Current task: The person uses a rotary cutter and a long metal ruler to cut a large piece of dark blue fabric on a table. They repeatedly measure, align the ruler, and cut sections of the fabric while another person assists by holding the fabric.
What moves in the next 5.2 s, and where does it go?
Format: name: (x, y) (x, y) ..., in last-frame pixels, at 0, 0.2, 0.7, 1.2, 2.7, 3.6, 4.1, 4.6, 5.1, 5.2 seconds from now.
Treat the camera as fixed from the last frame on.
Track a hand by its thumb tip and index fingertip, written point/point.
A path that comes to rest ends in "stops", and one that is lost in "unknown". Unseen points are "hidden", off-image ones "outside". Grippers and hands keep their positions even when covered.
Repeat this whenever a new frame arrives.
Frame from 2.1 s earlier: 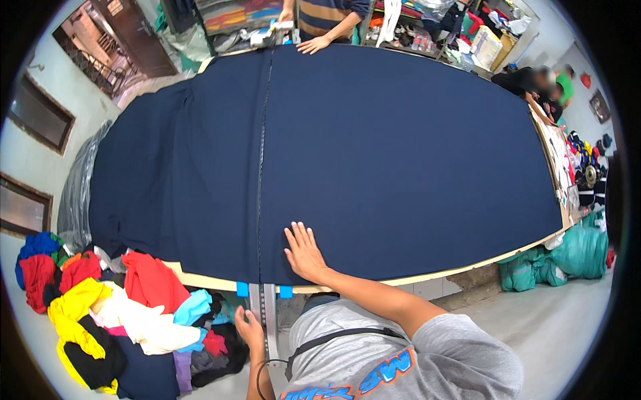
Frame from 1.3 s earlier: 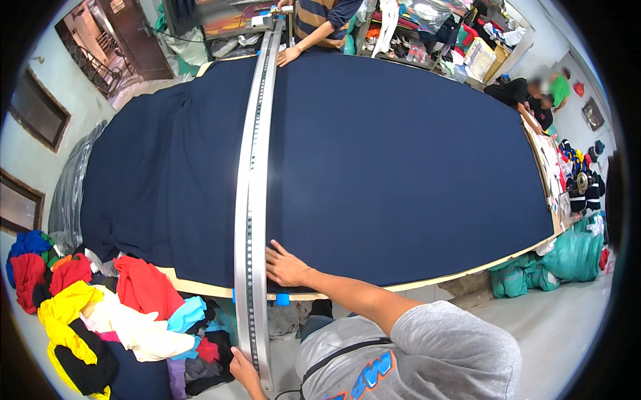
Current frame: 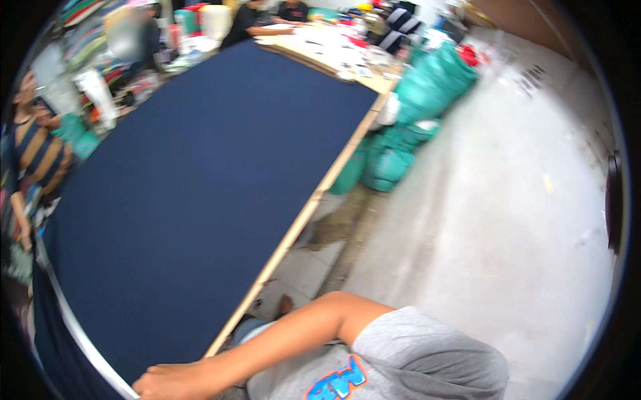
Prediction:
long metal ruler rail: (76, 328) (90, 341) (124, 366) (152, 383) stops
dark blue fabric: (60, 355) (60, 355) (60, 355) (60, 355) (60, 355) (60, 355) (60, 355) (227, 45) (240, 67) (255, 60)
long brown weight bar: (306, 60) (306, 60) (306, 60) (306, 60) (318, 57) (331, 53) stops
left hand: outside (263, 275)/(291, 261) (456, 123)/(444, 120) (374, 144)/(373, 155) (394, 145)/(394, 149) (294, 99)/(292, 102) (229, 96)/(213, 90) (222, 33)/(217, 41) (309, 16)/(306, 16) (313, 47)/(311, 49)
right hand: outside (182, 353)/(171, 342) (290, 194)/(266, 190) (397, 127)/(389, 128) (346, 82)/(349, 78) (346, 77)/(342, 71) (317, 77)/(311, 76) (273, 73)/(264, 75) (270, 67)/(262, 68) (285, 58)/(279, 62)

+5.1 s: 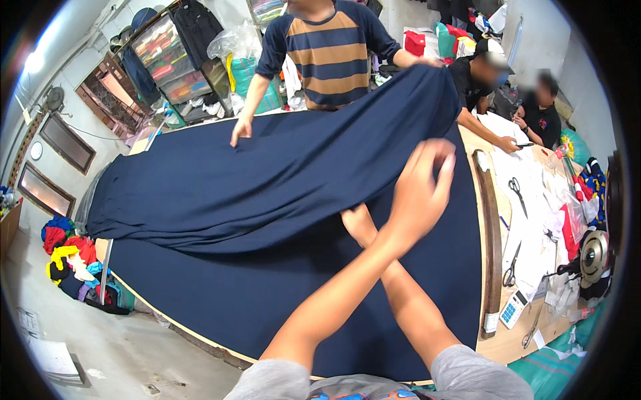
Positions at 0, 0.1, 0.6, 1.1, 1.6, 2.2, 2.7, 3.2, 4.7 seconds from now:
dark blue fabric: (280, 180) (296, 188) (303, 215) (363, 248) (399, 291) (390, 294) (371, 292) (361, 277) (362, 271)
left hand: (447, 165)/(442, 159) (390, 244)/(390, 243) (284, 234)/(303, 221) (326, 315)/(345, 302) (275, 338)/(284, 325) (258, 320)/(267, 311) (262, 353)/(268, 350) (270, 340)/(271, 339) (257, 345)/(251, 347)
right hand: (335, 205)/(334, 195) (357, 214)/(356, 208) (460, 238)/(453, 223) (417, 292)/(372, 275) (493, 339)/(496, 330) (496, 339)/(492, 336) (475, 352)/(485, 342) (468, 354)/(471, 353) (472, 359)/(475, 359)

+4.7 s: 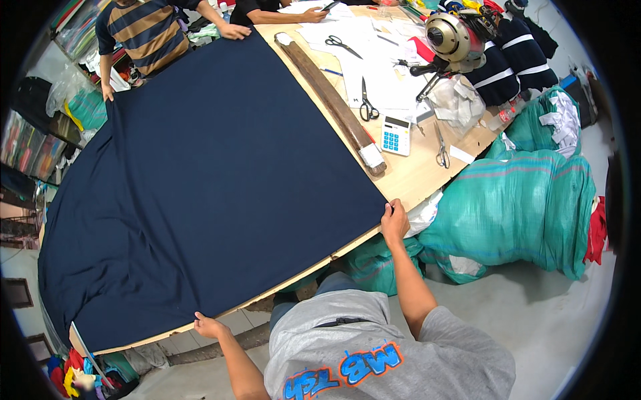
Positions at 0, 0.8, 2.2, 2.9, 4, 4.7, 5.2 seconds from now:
dark blue fabric: (205, 185) (223, 169) (223, 169) (91, 262) (84, 244) (83, 252) (81, 267)
right hand: (388, 205)/(392, 203) (336, 177)/(341, 159) (283, 208)/(280, 189) (153, 305)/(145, 302) (160, 291)/(168, 287) (132, 285)/(141, 277) (143, 320)/(158, 317)

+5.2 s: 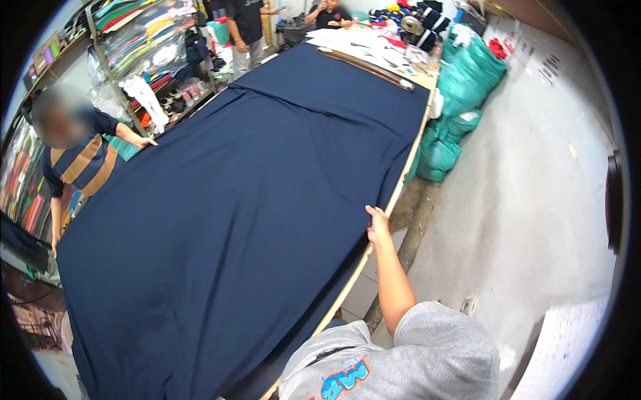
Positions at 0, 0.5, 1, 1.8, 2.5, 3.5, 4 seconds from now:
dark blue fabric: (230, 220) (243, 251) (235, 265) (231, 277) (237, 270) (270, 215) (298, 185)
left hand: outside/(174, 390) outside outside outside outside (217, 394)/(206, 397) (266, 328)/(249, 324)
right hand: (366, 207)/(372, 205) (366, 222)/(368, 225) (352, 248)/(362, 244) (340, 274)/(345, 277) (344, 271)/(349, 275) (371, 220)/(374, 225) (393, 197)/(394, 204)

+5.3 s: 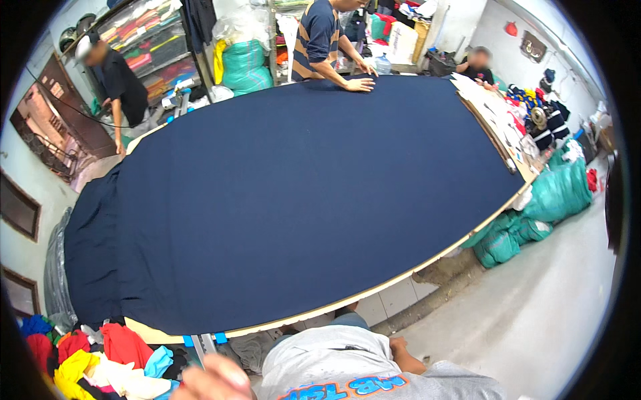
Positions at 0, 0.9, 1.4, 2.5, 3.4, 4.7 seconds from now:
right hand: (387, 339)/(398, 337) (373, 330)/(373, 330) (366, 326)/(366, 326) (352, 327)/(356, 323) (361, 324)/(364, 325) (366, 316)/(364, 319)

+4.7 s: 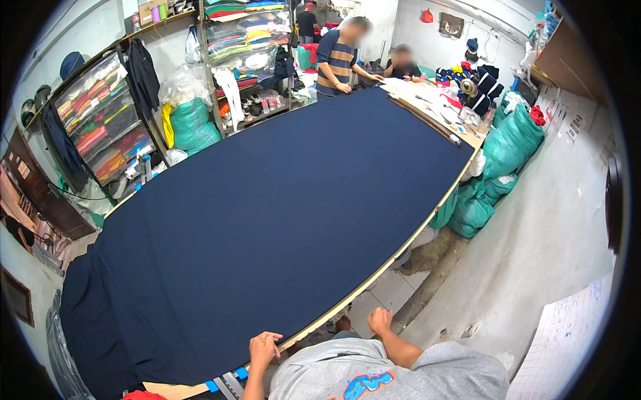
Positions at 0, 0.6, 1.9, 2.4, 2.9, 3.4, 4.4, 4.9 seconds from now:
electric rotary cutter: (138, 167) (138, 167) (138, 167) (138, 167) (138, 167) (138, 167) (195, 362) (123, 215)
left hand: (268, 335)/(278, 342) (260, 333)/(269, 340) (266, 327)/(272, 338) (265, 328)/(272, 340) (246, 323)/(258, 326) (191, 339)/(189, 331) (219, 385)/(220, 381) (246, 262)/(250, 249)
right hand: (371, 315)/(370, 318) (364, 333)/(363, 334) (357, 316)/(352, 320) (351, 318)/(349, 319) (355, 317)/(353, 320) (364, 318)/(361, 321) (352, 324)/(351, 324) (298, 282)/(294, 277)

